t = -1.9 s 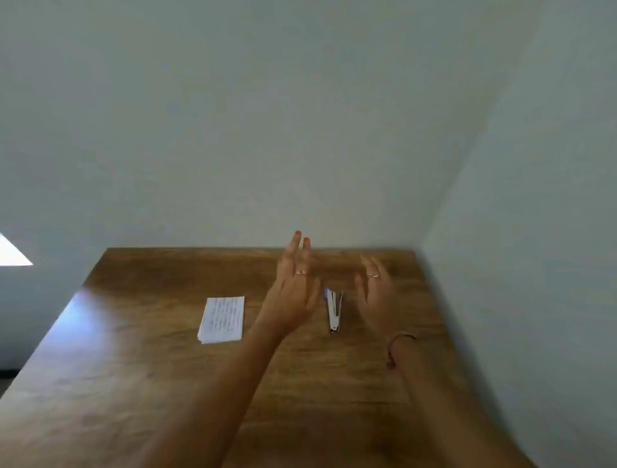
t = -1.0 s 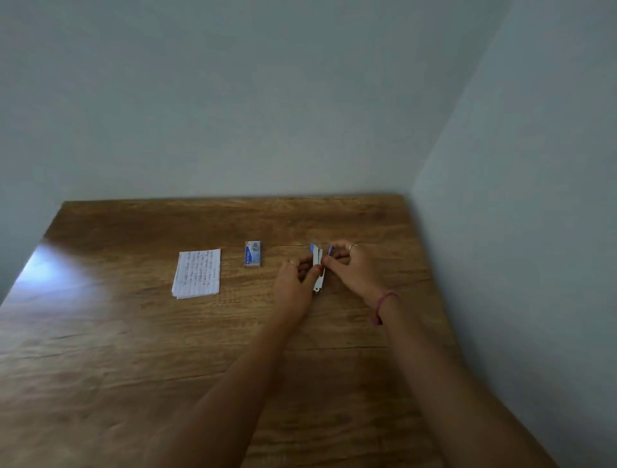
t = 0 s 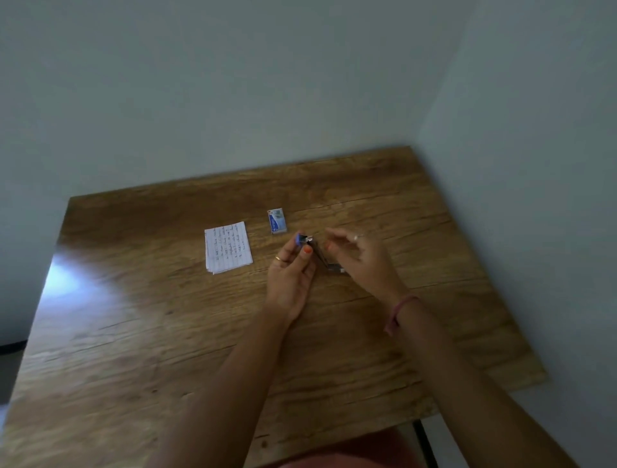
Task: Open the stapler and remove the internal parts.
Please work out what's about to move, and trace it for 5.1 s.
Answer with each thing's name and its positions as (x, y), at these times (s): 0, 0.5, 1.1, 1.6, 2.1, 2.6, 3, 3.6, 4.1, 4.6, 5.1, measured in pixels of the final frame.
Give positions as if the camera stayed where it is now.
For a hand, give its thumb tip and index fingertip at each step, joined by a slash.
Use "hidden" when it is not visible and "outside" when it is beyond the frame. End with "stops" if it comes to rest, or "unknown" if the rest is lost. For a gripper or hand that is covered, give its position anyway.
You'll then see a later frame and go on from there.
small metal stapler with blue tips: (320, 259) (314, 249) (317, 251) (329, 265) (330, 266) (326, 260) stops
left hand: (310, 251)/(307, 234) (306, 239)/(311, 227) (305, 243)/(300, 232) (320, 277)/(312, 265) (317, 261)/(326, 252) (327, 245)/(337, 245) stops
right hand: (332, 243)/(327, 228) (303, 238)/(307, 229) (350, 244)/(349, 228) (351, 253)/(364, 239) (346, 238)/(347, 230) (329, 221)/(326, 226) (329, 222)/(326, 231) (327, 223)/(329, 230) (325, 224)/(325, 225) (327, 241)/(323, 234) (328, 240)/(326, 242)

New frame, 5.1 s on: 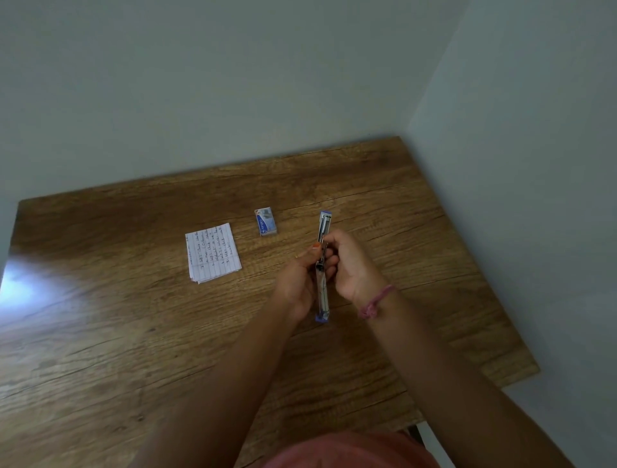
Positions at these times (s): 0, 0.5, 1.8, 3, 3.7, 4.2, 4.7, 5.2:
right hand: (323, 241)/(322, 245) (323, 243)/(312, 239) (324, 239)/(321, 247) (328, 226)/(321, 238) (323, 238)/(321, 241) (335, 229)/(319, 242) (328, 226)/(323, 240) (327, 242)/(320, 245)

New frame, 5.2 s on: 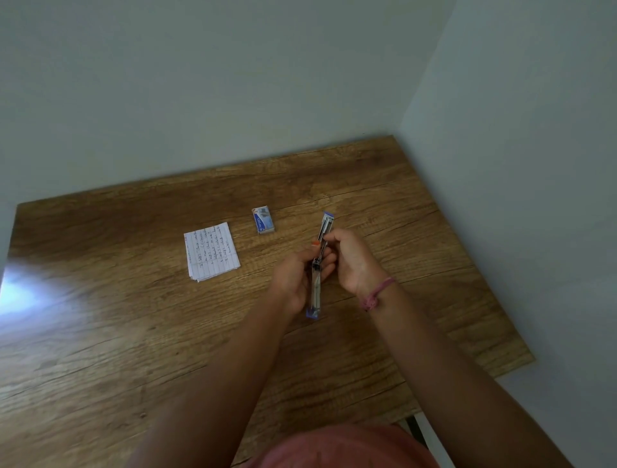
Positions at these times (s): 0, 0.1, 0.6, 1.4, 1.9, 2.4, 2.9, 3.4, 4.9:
small metal stapler with blue tips: (317, 264) (317, 265) (316, 262) (315, 257) (316, 259) (315, 259) (314, 258) (315, 259) (296, 254)
left hand: (321, 249)/(332, 247) (321, 250)/(331, 247) (321, 249)/(331, 245) (321, 240)/(332, 239) (321, 243)/(329, 242) (319, 242)/(327, 242) (318, 243)/(327, 241) (318, 244)/(326, 240) (302, 245)/(311, 239)
right hand: (323, 239)/(317, 241) (323, 240)/(316, 242) (322, 240)/(316, 239) (325, 244)/(307, 249) (348, 224)/(342, 211) (340, 229)/(333, 217) (344, 243)/(324, 232) (347, 242)/(341, 227) (325, 224)/(327, 201)

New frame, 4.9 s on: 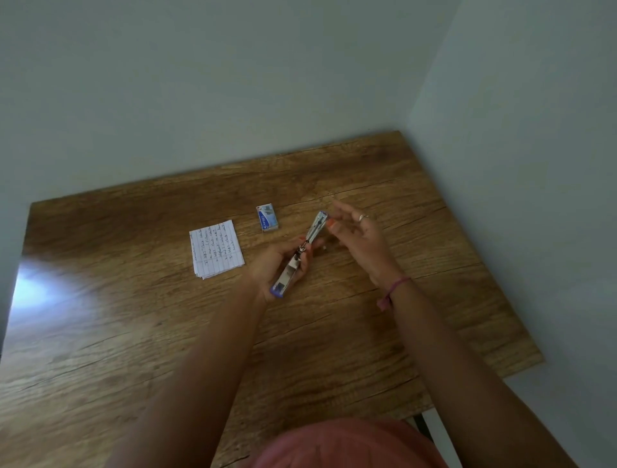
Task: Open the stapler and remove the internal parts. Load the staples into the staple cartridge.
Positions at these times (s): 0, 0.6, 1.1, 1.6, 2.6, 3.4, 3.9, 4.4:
small metal stapler with blue tips: (300, 252) (296, 247) (319, 193) (328, 203) stops
small blue staple box: (267, 217) (267, 217) (267, 217) (267, 217) (287, 249) (284, 259) (285, 246) (286, 242)
left hand: (305, 243)/(315, 237) (298, 241)/(313, 241) (255, 192)/(286, 196) (263, 222)/(252, 199) (294, 258)/(274, 227) (290, 260)/(269, 255) (292, 259)/(271, 247) (290, 260)/(272, 247)
right hand: (328, 222)/(330, 199) (328, 235)/(317, 223) (355, 209)/(350, 196) (350, 226)/(355, 219) (321, 237)/(315, 231) (279, 251)/(292, 249) (282, 232)/(290, 230) (283, 226)/(288, 220)

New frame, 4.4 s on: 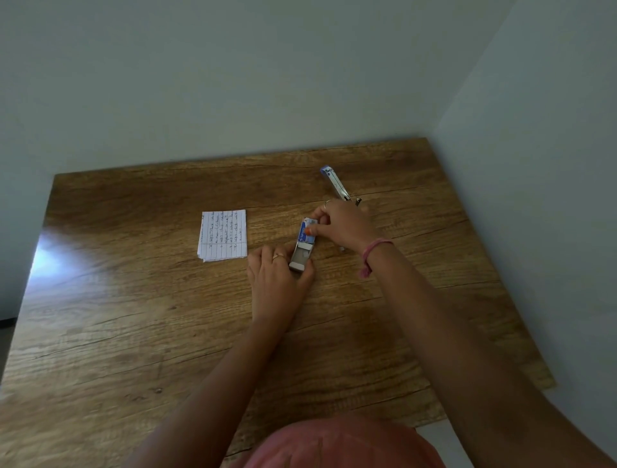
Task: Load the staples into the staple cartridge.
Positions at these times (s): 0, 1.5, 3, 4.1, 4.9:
tiny silver piece of staples: (341, 249) hidden (340, 248) (299, 257) hidden
left hand: (308, 258)/(291, 242) (312, 262)/(286, 231) stops
right hand: (303, 222)/(309, 216) (296, 248)/(301, 249) (341, 249)/(337, 243) (307, 220)/(296, 211) (305, 236)/(298, 224)

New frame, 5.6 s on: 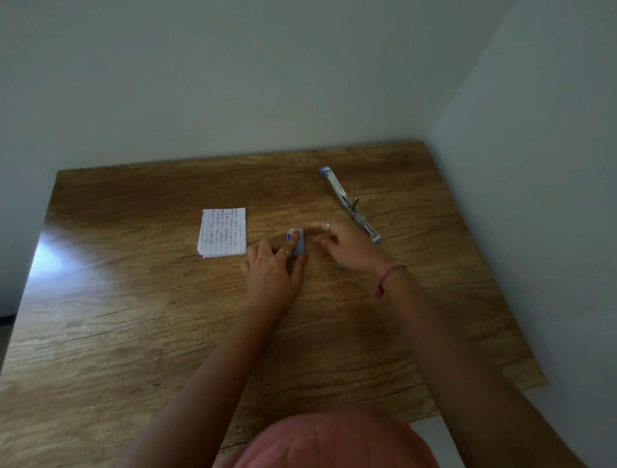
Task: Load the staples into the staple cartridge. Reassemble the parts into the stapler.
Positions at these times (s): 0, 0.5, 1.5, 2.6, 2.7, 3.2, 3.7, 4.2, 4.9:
small metal stapler with blue tips: (351, 206) (351, 206) (354, 205) (320, 232) (321, 235) (324, 240) (329, 248) stops
small blue staple box: (296, 241) (295, 225) (290, 223) stops
short silver staple strip: (337, 268) (337, 268) (337, 268) (387, 277) (388, 277) (387, 278) (394, 272) (388, 278) (387, 278)
left hand: (302, 253)/(291, 229) (309, 235)/(290, 216) (345, 191)/(343, 196) (306, 209)/(328, 216) (308, 211)/(330, 218) (312, 221)/(329, 219) (321, 230)/(337, 228) (320, 231)/(335, 229) (321, 234)/(331, 229)
right hand: (319, 238)/(305, 224) (339, 268)/(336, 256) (387, 271)/(375, 261) (388, 278)/(385, 273) (386, 282)/(386, 275) (391, 283)/(383, 267) (389, 275)/(388, 269) (389, 278)/(385, 271) (388, 280)/(383, 272)

